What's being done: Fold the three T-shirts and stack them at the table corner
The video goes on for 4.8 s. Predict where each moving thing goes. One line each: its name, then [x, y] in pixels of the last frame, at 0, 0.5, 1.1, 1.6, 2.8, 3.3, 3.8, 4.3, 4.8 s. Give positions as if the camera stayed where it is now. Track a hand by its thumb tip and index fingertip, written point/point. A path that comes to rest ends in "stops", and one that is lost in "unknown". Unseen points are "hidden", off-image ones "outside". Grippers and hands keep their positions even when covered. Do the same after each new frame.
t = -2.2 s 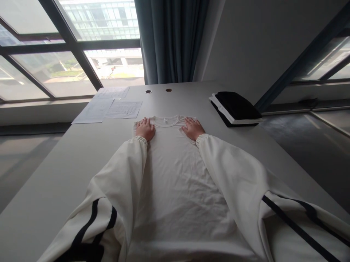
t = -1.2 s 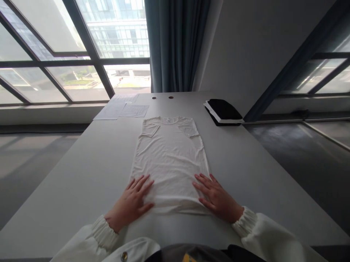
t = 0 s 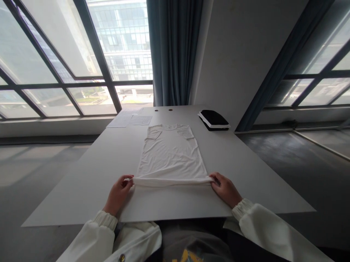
white T-shirt: [171, 153] [172, 156] [172, 158] stops
left hand: [133, 180]/[132, 179] [130, 187]/[132, 187] [132, 198]/[132, 195] [128, 194]/[129, 197] [183, 205]/[185, 194] [183, 204]/[182, 198] [177, 189]/[181, 186] [177, 189]/[178, 191] [154, 195]/[150, 201]
right hand: [212, 182]/[209, 179] [215, 185]/[214, 181] [220, 195]/[219, 197] [225, 198]/[225, 200] [195, 198]/[190, 186] [196, 195]/[195, 197] [195, 191]/[191, 188] [213, 191]/[205, 191] [224, 201]/[215, 201]

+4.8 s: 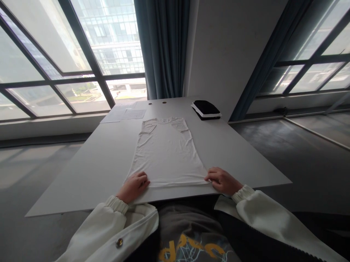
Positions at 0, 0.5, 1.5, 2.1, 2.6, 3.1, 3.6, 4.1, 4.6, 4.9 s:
left hand: [149, 181]/[146, 187] [159, 172]/[158, 176] [167, 151]/[163, 144] [151, 143]/[145, 139] [154, 140]/[147, 137] [152, 139]/[145, 135] [146, 141]/[142, 138] [141, 157]/[140, 148] [143, 169]/[145, 158] [138, 172]/[141, 161]
right hand: [213, 181]/[205, 182] [191, 166]/[185, 165] [184, 167]/[184, 156] [184, 168]/[183, 157] [174, 153]/[178, 142] [177, 138]/[181, 132] [177, 138]/[180, 133] [178, 138]/[181, 133] [178, 157]/[174, 150] [186, 162]/[182, 153]

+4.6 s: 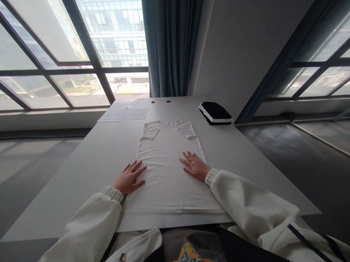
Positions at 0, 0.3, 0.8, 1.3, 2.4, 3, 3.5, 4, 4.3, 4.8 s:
left hand: [143, 181]/[146, 167] [138, 185]/[142, 170] [133, 194]/[140, 180] [131, 188]/[132, 183] [151, 138]/[149, 133] [155, 133]/[153, 128] [154, 130]/[152, 125] [130, 167]/[129, 165] [134, 168]/[130, 170] [135, 170]/[132, 172]
right hand: [184, 168]/[179, 159] [193, 174]/[188, 163] [194, 174]/[189, 164] [198, 170]/[193, 164] [197, 137]/[193, 133] [193, 132]/[190, 129] [192, 131]/[190, 127] [202, 134]/[199, 135] [200, 139]/[199, 136] [198, 141]/[199, 137]

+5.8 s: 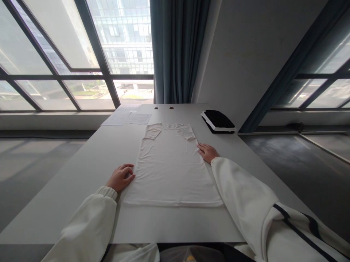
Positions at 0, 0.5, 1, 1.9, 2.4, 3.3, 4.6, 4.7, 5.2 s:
white T-shirt: [171, 158] [171, 158] [171, 159] [162, 158] [164, 165] [166, 163] [176, 160] stops
left hand: [134, 175]/[131, 176] [136, 177]/[131, 180] [135, 173]/[133, 177] [138, 182]/[138, 180] [138, 185]/[139, 185] [135, 189]/[141, 185] [170, 182]/[172, 171] stops
right hand: [199, 151]/[197, 146] [199, 150]/[197, 145] [200, 150]/[198, 145] [153, 136]/[152, 133] [146, 133]/[149, 131] [152, 124]/[152, 125] [169, 133]/[170, 128] [169, 133]/[169, 131] [167, 132]/[168, 131]

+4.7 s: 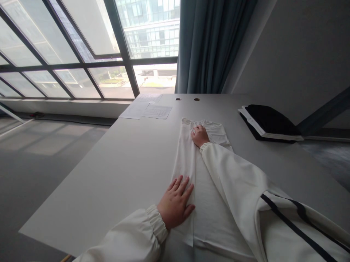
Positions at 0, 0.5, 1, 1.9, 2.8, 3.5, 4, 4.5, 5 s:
white T-shirt: [201, 172] [201, 171] [196, 168] [199, 169] [204, 169] [205, 168] [209, 169] [207, 171] [194, 171]
left hand: [194, 207]/[194, 185] [193, 206]/[194, 185] [181, 195]/[180, 176] [186, 214]/[189, 213] [194, 213]/[198, 194] [206, 215]/[214, 205] [251, 243]/[247, 239] [247, 256]/[240, 254] [197, 236]/[196, 240]
right hand: [193, 132]/[193, 129] [190, 130]/[191, 130] [178, 128]/[179, 123] [193, 126]/[191, 124] [219, 130]/[217, 128] [221, 131]/[216, 128] [223, 131]/[217, 127] [217, 121]/[211, 122] [195, 128]/[194, 124]

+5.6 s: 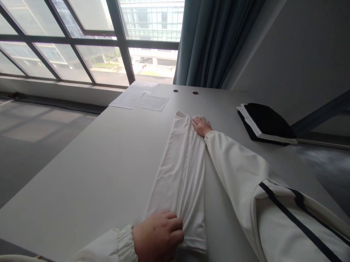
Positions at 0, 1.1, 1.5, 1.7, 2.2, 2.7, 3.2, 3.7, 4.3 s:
left hand: [176, 248]/[174, 246] [176, 227]/[176, 229] [177, 220]/[184, 199] [178, 219]/[182, 196] [172, 211]/[180, 193] [187, 192]/[189, 188] [184, 169]/[188, 159] [184, 169]/[188, 160] [187, 171]/[187, 157]
right hand: [193, 123]/[192, 119] [195, 121]/[194, 120] [192, 153]/[192, 144] [188, 172]/[187, 158] [198, 193]/[196, 176] [187, 228]/[182, 202] [193, 205]/[189, 187] [194, 164]/[192, 153] [190, 156]/[194, 146]

